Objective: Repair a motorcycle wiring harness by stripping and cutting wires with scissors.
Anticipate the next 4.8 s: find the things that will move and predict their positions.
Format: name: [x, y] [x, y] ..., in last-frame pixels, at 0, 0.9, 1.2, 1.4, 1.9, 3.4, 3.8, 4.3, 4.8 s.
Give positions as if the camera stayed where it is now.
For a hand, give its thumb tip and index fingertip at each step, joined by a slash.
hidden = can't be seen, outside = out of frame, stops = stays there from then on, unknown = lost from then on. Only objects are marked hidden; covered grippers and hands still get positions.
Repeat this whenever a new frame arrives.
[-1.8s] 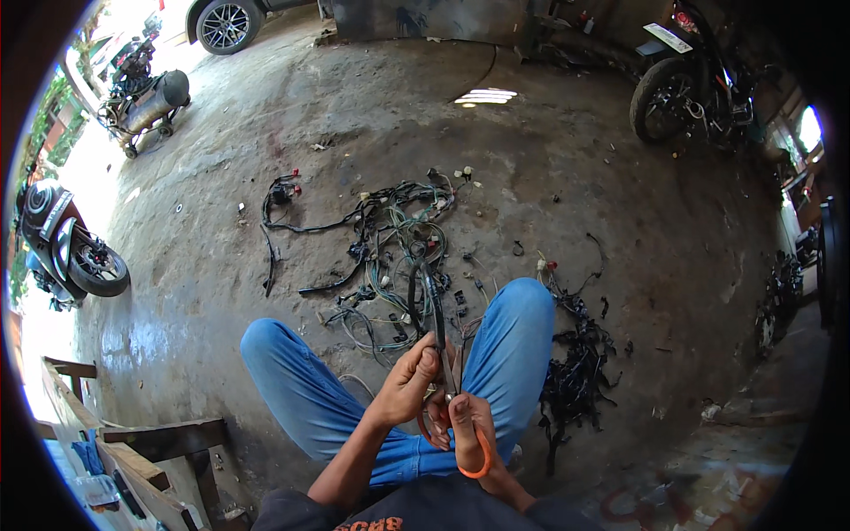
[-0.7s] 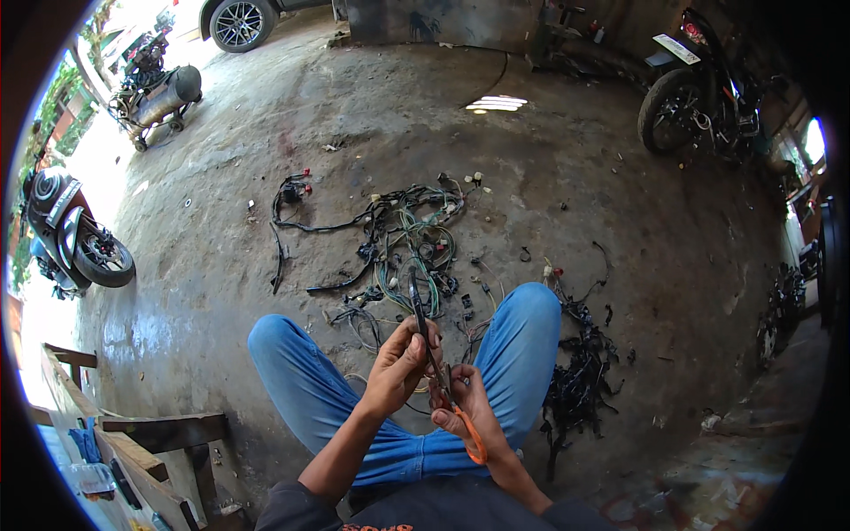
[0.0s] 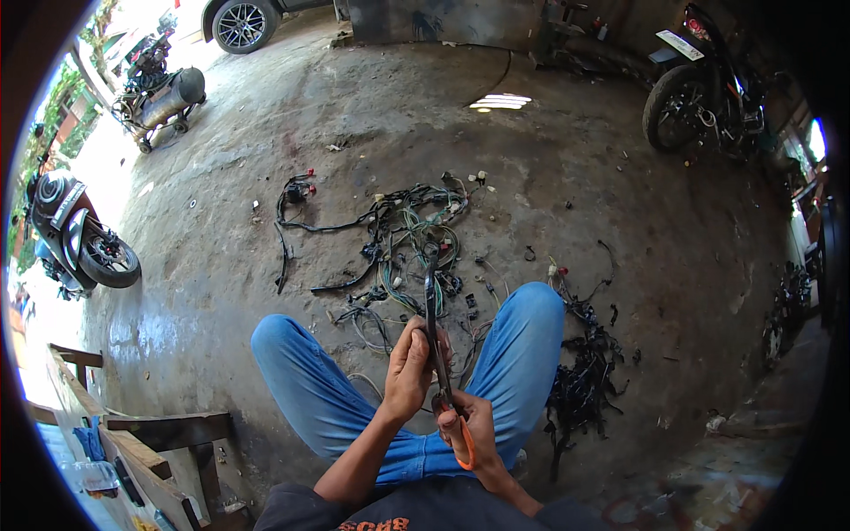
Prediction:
orange-handled scissors: [452, 409] [459, 408] [444, 409] [447, 405] [454, 405] [452, 403] [461, 402] [470, 401] [437, 411]
motorcycle wiring harness: [429, 281] [438, 273] [435, 275] [435, 275] [438, 275] [424, 274] [433, 271] [387, 277] [390, 274]
left hand: [414, 334]/[435, 333] [428, 347]/[424, 353] [417, 350]/[437, 352] [422, 354]/[445, 353] [427, 355]/[443, 355] [406, 308]/[436, 320] [426, 317]/[436, 327] [369, 301]/[401, 315] [364, 303]/[390, 318]
right hand: [439, 415]/[441, 420] [472, 414]/[463, 444] [456, 417]/[433, 436] [457, 417]/[434, 428] [473, 406]/[452, 442] [442, 409]/[445, 427] [468, 403]/[480, 442] [480, 434]/[451, 431] [442, 424]/[432, 438]

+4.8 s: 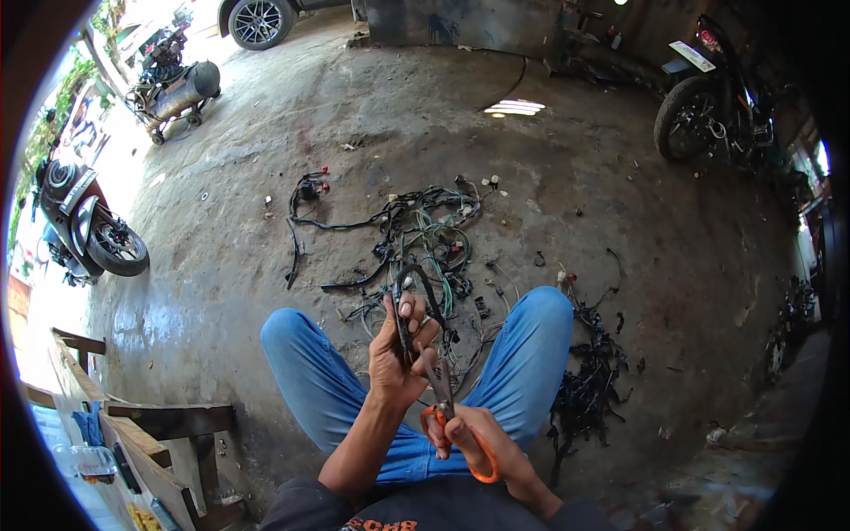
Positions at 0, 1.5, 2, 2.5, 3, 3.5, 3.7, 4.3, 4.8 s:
motorcycle wiring harness: [405, 272] [413, 276] [419, 279] [423, 280] [419, 285] [413, 283] [409, 281] [412, 280] [409, 270]
left hand: [378, 300]/[403, 315] [389, 304]/[417, 320] [395, 304]/[419, 321] [397, 307]/[420, 322] [398, 310]/[418, 321] [393, 309]/[415, 323] [391, 309]/[415, 326] [388, 312]/[415, 332] [398, 318]/[428, 334]
right hand: [452, 421]/[439, 436] [438, 424]/[446, 433] [415, 429]/[453, 415] [414, 434]/[458, 417] [417, 429]/[459, 418] [414, 430]/[450, 422] [433, 434]/[446, 435] [430, 428]/[447, 432] [450, 412]/[450, 438]

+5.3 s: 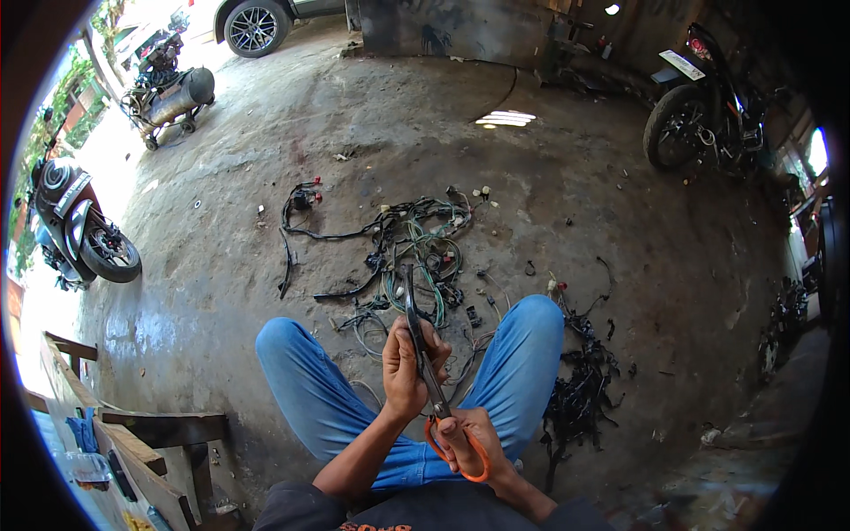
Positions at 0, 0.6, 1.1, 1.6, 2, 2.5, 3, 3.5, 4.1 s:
orange-handled scissors: [442, 413] [442, 417] [446, 428] [470, 378] [484, 385] [521, 378] [512, 384] [491, 390] [529, 347]
motorcycle wiring harness: [409, 280] [407, 282] [382, 279] [405, 298] [420, 313] [415, 319] [416, 319] [414, 318] [424, 321]
left hand: [393, 335]/[420, 338] [397, 331]/[430, 343] [368, 311]/[396, 326] [398, 328]/[420, 335] [438, 379]/[427, 360] [440, 382]/[436, 358] [433, 384]/[435, 358] [431, 372]/[433, 342] [448, 378]/[443, 355]
right hand: [443, 421]/[441, 448] [436, 443]/[442, 438] [412, 440]/[437, 400] [422, 383]/[439, 380] [438, 392]/[462, 396] [473, 387]/[489, 391] [455, 388]/[487, 389] [446, 398]/[475, 389] [490, 370]/[503, 364]

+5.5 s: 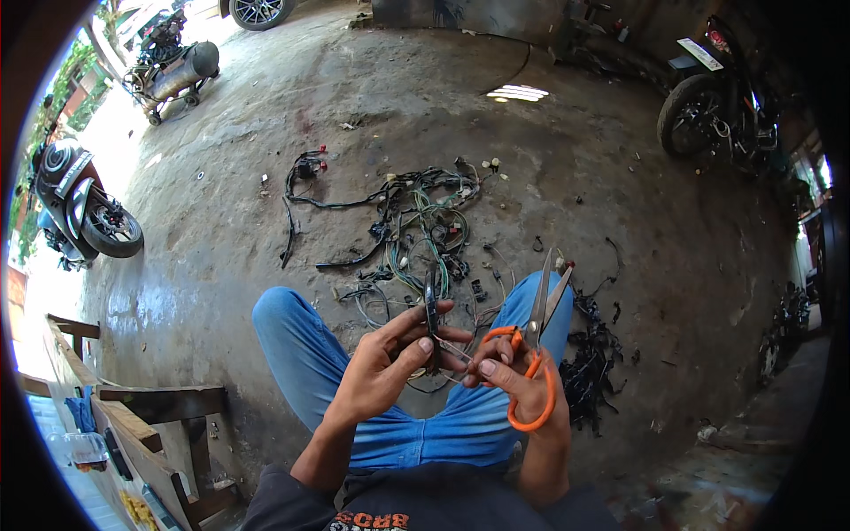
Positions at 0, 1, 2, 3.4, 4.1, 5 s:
orange-handled scissors: [530, 341] [501, 356] [441, 383] [442, 388] [589, 364] [548, 407]
motorcycle wiring harness: [430, 288] [416, 267] [437, 252] [425, 254] [420, 259] [436, 282]
left hand: [431, 341]/[447, 306] [414, 321]/[428, 291] [411, 300]/[431, 277] [415, 310]/[436, 287] [415, 312]/[418, 304] [409, 325]/[420, 306]
right hand: [488, 360]/[508, 360] [460, 361]/[472, 365] [445, 392]/[425, 411] [448, 390]/[433, 420] [578, 336]/[581, 347] [581, 344]/[591, 335]

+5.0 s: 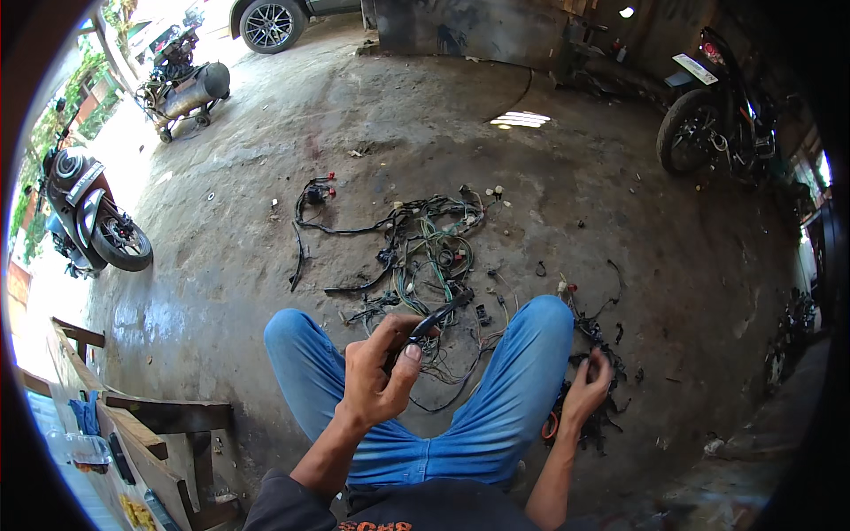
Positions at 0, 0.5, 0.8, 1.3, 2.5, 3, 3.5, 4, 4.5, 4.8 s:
motorcycle wiring harness: [441, 305] [432, 289] [441, 277] [434, 271] [426, 268] [438, 280] stops
left hand: [415, 345]/[426, 328] [419, 361]/[406, 344] [396, 345]/[391, 339] [394, 344]/[397, 344] [409, 334]/[423, 354] [417, 330]/[442, 358] [434, 344]/[443, 364] [444, 363]/[443, 349] [396, 329]/[418, 361] [400, 329]/[425, 372]
right hand: [583, 365]/[593, 356] [441, 353]/[440, 324] [416, 353]/[420, 330] [413, 364]/[414, 349] [464, 328]/[461, 324] [462, 342]/[455, 321] [454, 344]/[450, 342] [482, 309]/[460, 332] [502, 342]/[479, 305] [444, 349]/[444, 303]

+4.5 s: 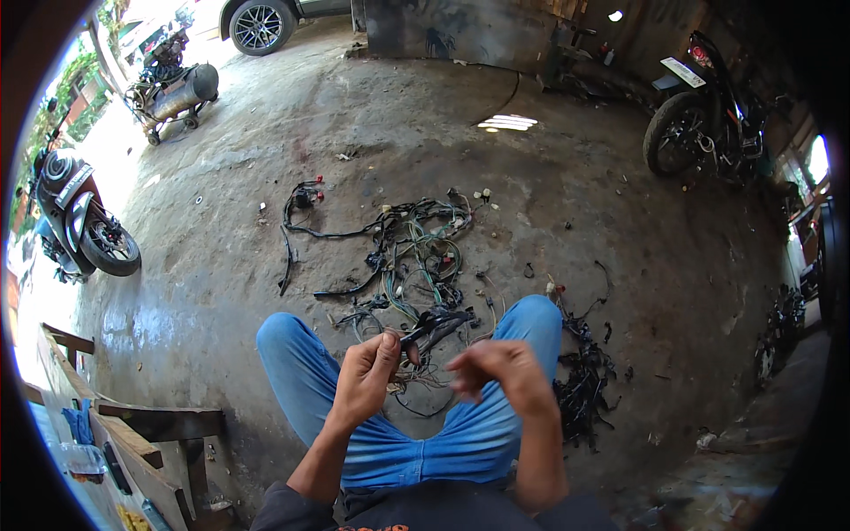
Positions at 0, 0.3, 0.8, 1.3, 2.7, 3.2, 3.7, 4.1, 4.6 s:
motorcycle wiring harness: [425, 285] [430, 284] [427, 284] [431, 284] [428, 291] [427, 297] [441, 295] [449, 296] [447, 304]
scrap of black tape: hidden hidden hidden [453, 357] [539, 321] [575, 344] hidden hidden hidden
left hand: [392, 332]/[414, 363] [396, 332]/[421, 374] [393, 323]/[416, 371] [446, 376]/[440, 368] [409, 356]/[422, 357] [389, 339]/[419, 342] [396, 331]/[425, 341] [408, 329]/[435, 339] [414, 360]/[435, 360]
right hand: [497, 343]/[473, 307] [440, 351]/[439, 305] [436, 357]/[434, 346] [469, 329]/[458, 336] [552, 313]/[544, 309] [586, 315]/[590, 304] [567, 414]/[572, 410] [570, 400]/[575, 394] [441, 353]/[436, 329]

